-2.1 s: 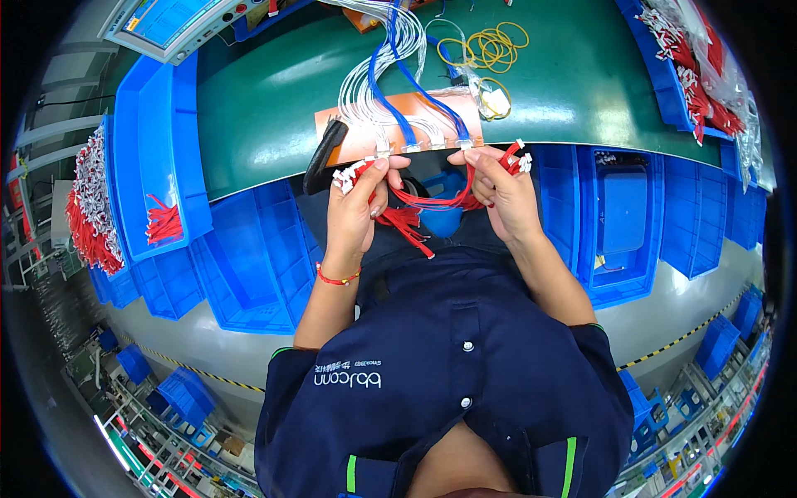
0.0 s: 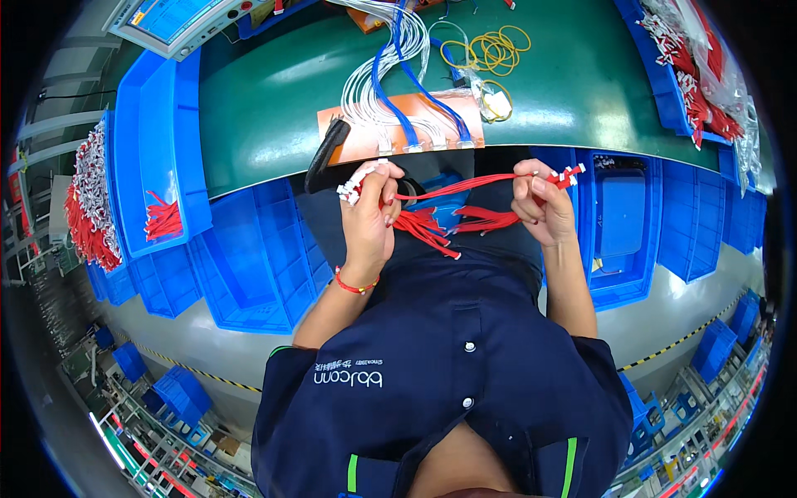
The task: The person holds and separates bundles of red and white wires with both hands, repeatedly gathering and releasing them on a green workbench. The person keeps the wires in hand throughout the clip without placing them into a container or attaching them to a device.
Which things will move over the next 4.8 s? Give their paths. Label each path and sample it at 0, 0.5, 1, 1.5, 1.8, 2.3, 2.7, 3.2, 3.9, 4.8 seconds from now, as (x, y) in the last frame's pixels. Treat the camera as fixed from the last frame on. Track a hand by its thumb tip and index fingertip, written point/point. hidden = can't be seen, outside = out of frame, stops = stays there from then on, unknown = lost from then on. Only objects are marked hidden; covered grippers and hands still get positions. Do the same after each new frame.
bundle of red wires with white connectors: (389, 212) (388, 203) (382, 206) (381, 206) (383, 206) (374, 201) (396, 217) (410, 212) (390, 210) (382, 209)
smaller bundle of red wires with white connectors: (533, 202) (503, 188) (501, 180) (502, 176) (503, 178) (507, 184) (497, 185) (480, 204) (534, 203) (503, 176)
left hand: (376, 167)/(393, 174) (383, 162)/(402, 161) (384, 161)/(404, 161) (382, 161)/(402, 161) (383, 162)/(404, 161) (375, 159)/(400, 159) (395, 165)/(423, 185) (431, 186)/(444, 180) (382, 165)/(397, 165) (381, 161)/(401, 159)
right hand: (531, 179)/(511, 168) (474, 167)/(459, 170) (470, 157)/(457, 162) (470, 156)/(456, 162) (472, 150)/(454, 158) (486, 158)/(460, 167) (474, 163)/(453, 176) (452, 202)/(432, 193) (542, 182)/(517, 172) (471, 155)/(460, 163)

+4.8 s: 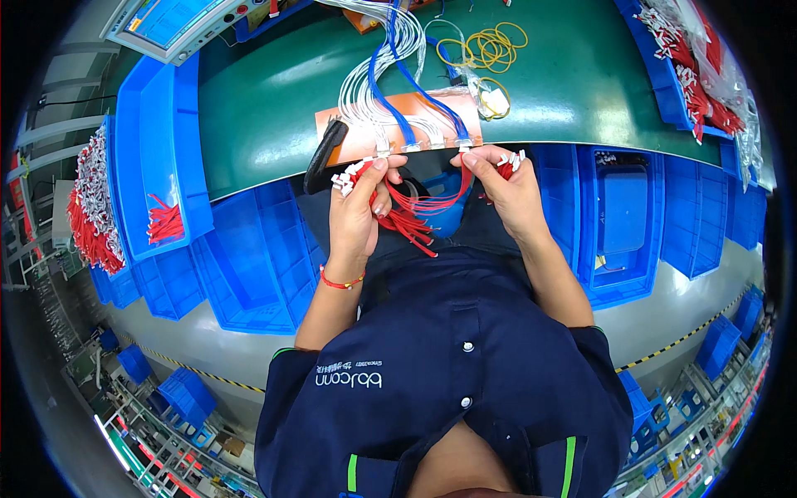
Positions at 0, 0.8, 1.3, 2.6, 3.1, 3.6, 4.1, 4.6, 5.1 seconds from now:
bundle of red wires with white connectors: (381, 209) (383, 207) (380, 203) (371, 209) (394, 211) (406, 204) (393, 215) (390, 215) (389, 200)
smaller bundle of red wires with white connectors: (502, 174) (501, 176) (505, 184) (515, 203) (535, 198) (507, 184) (501, 172) stops
left hand: (379, 161)/(400, 159) (380, 162)/(402, 159) (379, 160)/(406, 162) (333, 176)/(346, 171) (379, 167)/(389, 164) (377, 163)/(392, 166) (382, 160)/(402, 161) (378, 166)/(399, 159) (379, 158)/(407, 160)
right hand: (470, 154)/(459, 162) (472, 149)/(457, 157) (480, 161)/(456, 166) (489, 192)/(472, 188) (538, 171)/(517, 159) (474, 174)/(464, 174) (469, 153)/(457, 160) (472, 152)/(458, 158) (479, 150)/(460, 157)

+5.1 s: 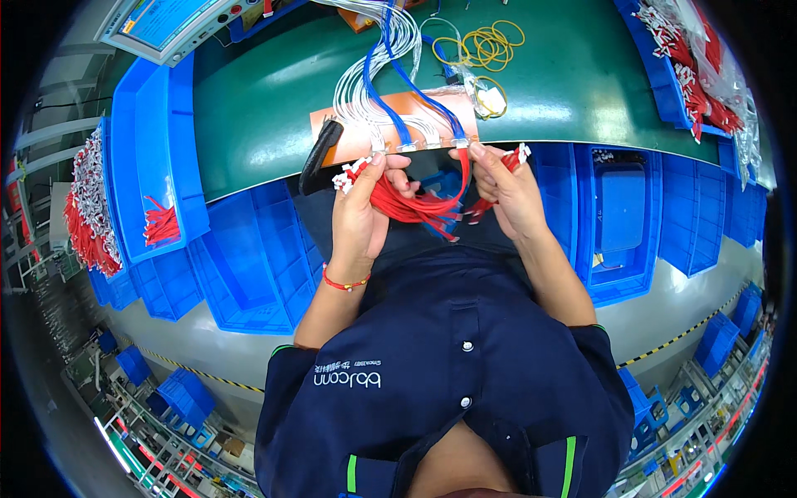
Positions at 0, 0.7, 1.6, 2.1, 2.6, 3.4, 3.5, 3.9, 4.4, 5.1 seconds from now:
bundle of red wires with white connectors: (386, 199) (417, 219) (404, 206) (375, 211) (385, 211) (378, 210) (381, 210) (383, 208) (380, 200) (406, 218)
smaller bundle of red wires with white connectors: (502, 174) (496, 190) (488, 189) (509, 197) (529, 187) (503, 171) (504, 170) (503, 169) (502, 176) (494, 191)
left hand: (375, 157)/(403, 160) (436, 190)/(452, 181) (425, 185)/(440, 173) (354, 170)/(384, 171) (377, 162)/(400, 162) (374, 163)/(394, 159) (374, 163)/(394, 159) (376, 165)/(397, 161) (376, 160)/(401, 162) (414, 185)/(436, 184)
right hand: (476, 149)/(457, 156) (460, 187)/(453, 164) (453, 182)/(440, 190) (482, 207)/(458, 195) (513, 175)/(492, 167) (468, 152)/(454, 160) (468, 152)/(454, 160) (469, 151)/(453, 159) (478, 149)/(455, 157) (456, 182)/(442, 183)

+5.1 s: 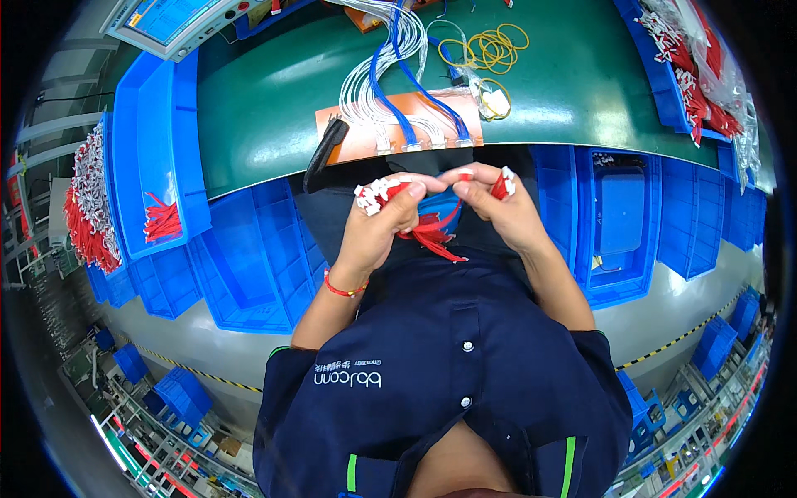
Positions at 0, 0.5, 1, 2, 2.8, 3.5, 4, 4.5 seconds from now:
bundle of red wires with white connectors: (408, 218) (396, 221) (395, 210) (382, 199) (419, 216) (395, 221) (391, 210) (392, 201)
smaller bundle of red wires with white connectors: (496, 192) (501, 179) (500, 172) (517, 178) (494, 193) (540, 189) (515, 203) (499, 177)
left hand: (417, 185)/(438, 185) (390, 176)/(410, 188) (384, 167)/(409, 175) (380, 159)/(408, 161) (441, 191)/(453, 171) (377, 170)/(395, 172) (381, 163)/(399, 166) (382, 160)/(400, 159)
right hand: (458, 183)/(444, 183) (468, 159)/(450, 169) (470, 152)/(451, 162) (500, 156)/(472, 157) (462, 198)/(446, 161) (521, 175)/(506, 175) (531, 204)/(505, 208) (481, 165)/(462, 175)

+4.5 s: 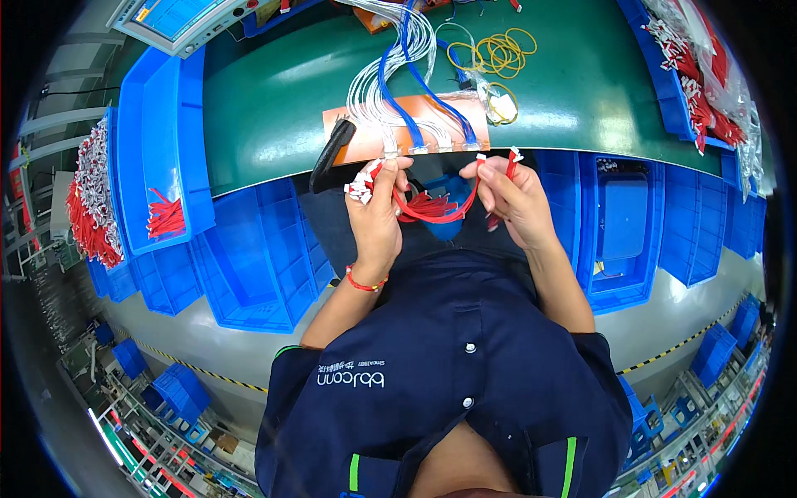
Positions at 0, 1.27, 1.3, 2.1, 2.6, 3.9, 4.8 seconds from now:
bundle of red wires with white connectors: (398, 203) (392, 201) (393, 201) (396, 200) (393, 203) (383, 214) (390, 214)
smaller bundle of red wires with white connectors: (506, 182) (508, 183) (507, 181) (505, 175) (502, 174) (546, 192) (510, 178)
left hand: (389, 162)/(407, 161) (389, 160)/(415, 163) (390, 158)/(416, 162) (387, 159)/(410, 162) (387, 157)/(411, 162) (362, 172)/(380, 175) (385, 164)/(403, 160)
right hand: (488, 169)/(468, 178) (482, 163)/(464, 164) (479, 162)/(461, 164) (476, 155)/(457, 156) (476, 155)/(458, 159) (519, 181)/(503, 175) (477, 157)/(465, 162)

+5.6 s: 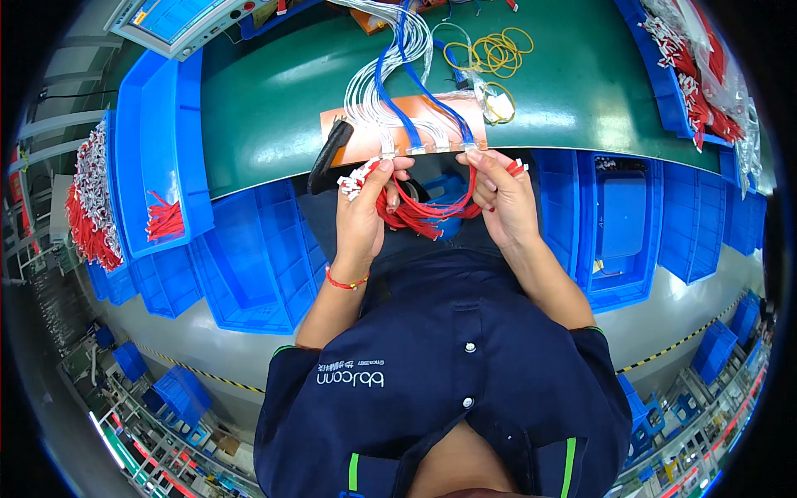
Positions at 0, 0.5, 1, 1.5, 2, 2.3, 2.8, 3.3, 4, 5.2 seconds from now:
bundle of red wires with white connectors: (386, 209) (384, 205) (405, 216) (412, 213) (397, 212) (399, 210) (400, 212) (393, 216) (388, 212) (406, 221)
smaller bundle of red wires with white connectors: (502, 182) (518, 184) (508, 191) (496, 209) (530, 204) (512, 196) (499, 188) (506, 176) (502, 179) (501, 197)
left hand: (383, 164)/(406, 161) (384, 161)/(408, 164) (418, 185)/(434, 190) (414, 180)/(425, 183) (383, 167)/(394, 166) (382, 165)/(395, 164) (382, 166)/(395, 162) (379, 166)/(396, 160) (379, 165)/(398, 161) (414, 179)/(434, 189)
right hand: (476, 153)/(459, 156) (492, 162)/(469, 162) (473, 180)/(460, 167) (469, 207)/(446, 192) (520, 175)/(500, 164) (484, 177)/(468, 178) (470, 163)/(457, 168) (474, 160)/(461, 168) (473, 161)/(459, 166) (468, 193)/(460, 164)

